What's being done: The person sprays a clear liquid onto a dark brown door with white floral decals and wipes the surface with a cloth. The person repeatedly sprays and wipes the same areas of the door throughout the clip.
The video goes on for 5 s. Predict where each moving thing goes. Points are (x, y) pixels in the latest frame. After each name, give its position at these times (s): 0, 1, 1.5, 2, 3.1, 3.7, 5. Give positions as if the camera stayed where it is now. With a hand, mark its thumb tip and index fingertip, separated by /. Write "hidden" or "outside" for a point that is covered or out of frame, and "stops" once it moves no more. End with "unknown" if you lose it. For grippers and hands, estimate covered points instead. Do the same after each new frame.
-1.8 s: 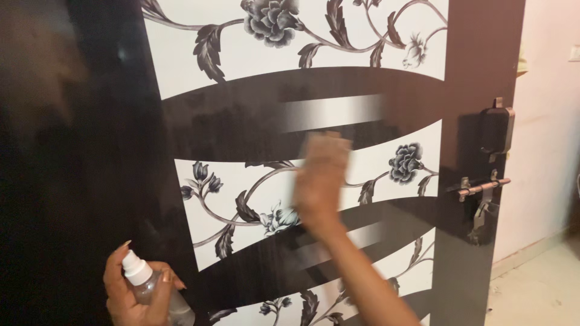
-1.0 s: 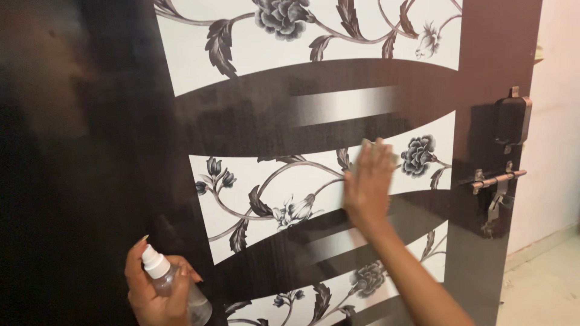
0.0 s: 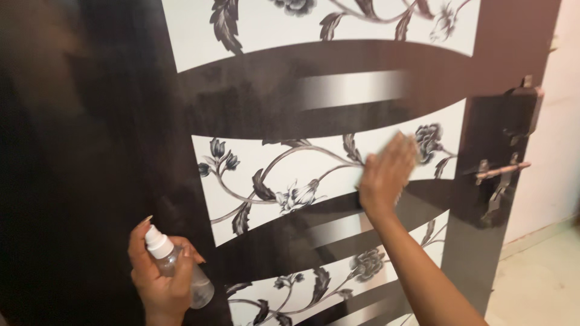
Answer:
folded grey-beige cloth: (391, 166) (368, 149) (238, 185) (357, 147) (296, 236) (231, 177) (307, 210)
right hand: (371, 153)/(402, 131) (333, 161)/(357, 118) (222, 229)/(203, 183) (332, 144)/(362, 110) (278, 267)/(262, 231) (198, 202)/(199, 155) (282, 229)/(272, 196)

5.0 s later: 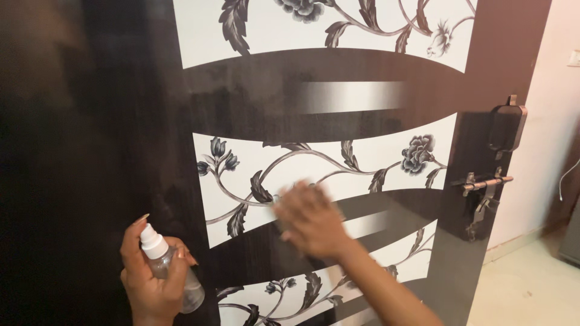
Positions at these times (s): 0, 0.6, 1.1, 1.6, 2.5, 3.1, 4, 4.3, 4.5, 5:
clear spray bottle with white nozzle: (173, 271) (174, 271) (174, 269) (171, 272) (220, 217) (316, 170) (404, 188) stops
folded grey-beige cloth: (306, 213) (280, 180) (302, 172) (281, 167) (239, 205) (250, 204) (263, 210) (326, 175) (312, 226) (282, 164)
left hand: (176, 249)/(145, 216) (179, 250)/(147, 217) (177, 246)/(145, 215) (177, 250)/(144, 218) (218, 199)/(182, 170) (240, 207)/(242, 186) (272, 214)/(283, 184) (334, 191)/(346, 154) (316, 243)/(335, 206) (292, 173)/(298, 137)
right hand: (280, 232)/(272, 198) (255, 202)/(251, 162) (286, 177)/(297, 141) (276, 165)/(274, 148) (234, 249)/(224, 189) (306, 193)/(324, 163) (399, 184)/(398, 171) stops

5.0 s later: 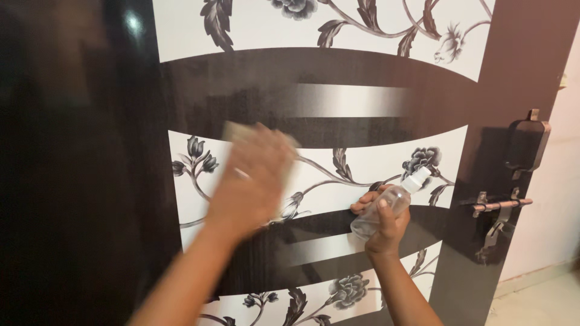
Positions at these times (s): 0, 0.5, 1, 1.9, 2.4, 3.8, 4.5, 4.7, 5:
folded grey-beige cloth: (258, 168) (142, 173) (282, 266) (183, 214) (284, 231) (280, 224) (276, 225) (188, 236) (242, 166)
left hand: (269, 178)/(276, 141) (187, 179)/(166, 141) (297, 286)/(317, 254) (211, 232)/(218, 195) (297, 254)/(316, 220) (297, 246)/(312, 210) (292, 247)/(307, 210) (213, 252)/(223, 210) (267, 174)/(264, 133)

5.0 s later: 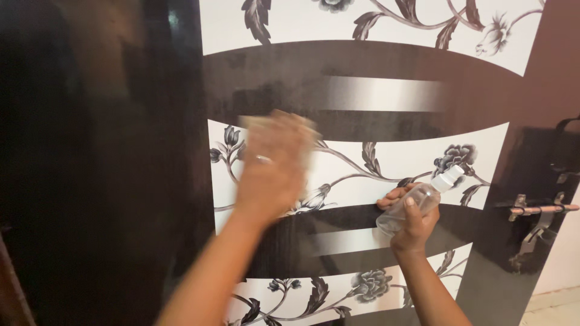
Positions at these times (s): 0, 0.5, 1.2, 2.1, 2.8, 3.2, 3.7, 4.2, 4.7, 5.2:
folded grey-beige cloth: (276, 158) (187, 172) (213, 169) (288, 149) (294, 150) (212, 185) (317, 221) (303, 155) (246, 141) (223, 152)
left hand: (300, 168)/(299, 127) (226, 184)/(214, 141) (252, 190)/(235, 139) (306, 156)/(298, 116) (309, 157)/(309, 118) (243, 196)/(234, 154) (327, 244)/(346, 208) (316, 167)/(324, 131) (271, 153)/(268, 111) (260, 145)/(232, 107)

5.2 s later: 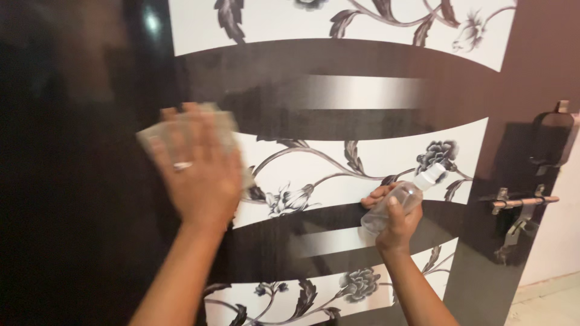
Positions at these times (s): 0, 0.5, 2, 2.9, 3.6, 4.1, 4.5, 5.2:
folded grey-beige cloth: (195, 156) (266, 180) (235, 170) (252, 183) (130, 179) (300, 181) (275, 205) (217, 186)
left hand: (233, 147)/(203, 110) (274, 202)/(294, 170) (249, 172)/(248, 132) (266, 205)/(279, 162) (162, 154)/(98, 144) (316, 206)/(333, 168) (299, 231)/(307, 183) (254, 208)/(248, 158)

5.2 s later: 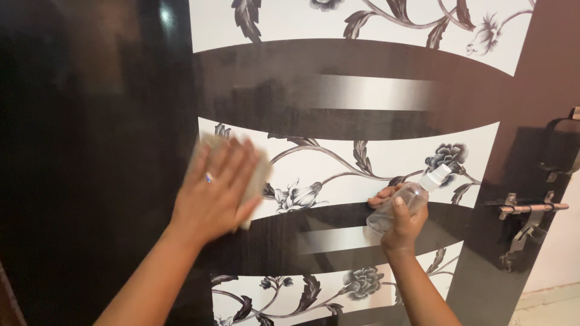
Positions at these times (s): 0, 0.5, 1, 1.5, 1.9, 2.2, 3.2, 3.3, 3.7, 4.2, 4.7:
folded grey-beige cloth: (227, 179) (271, 216) (279, 150) (178, 184) (288, 205) (218, 199) (206, 168) (268, 151) (259, 228) (248, 154) (232, 233)
left hand: (262, 201)/(258, 153) (290, 242)/(299, 196) (308, 171)/(299, 123) (215, 185)/(193, 144) (319, 228)/(321, 181) (252, 221)/(241, 175) (237, 172)/(222, 133) (291, 166)/(283, 124) (287, 250)/(296, 208) (286, 163)/(266, 117) (265, 251)/(255, 210)

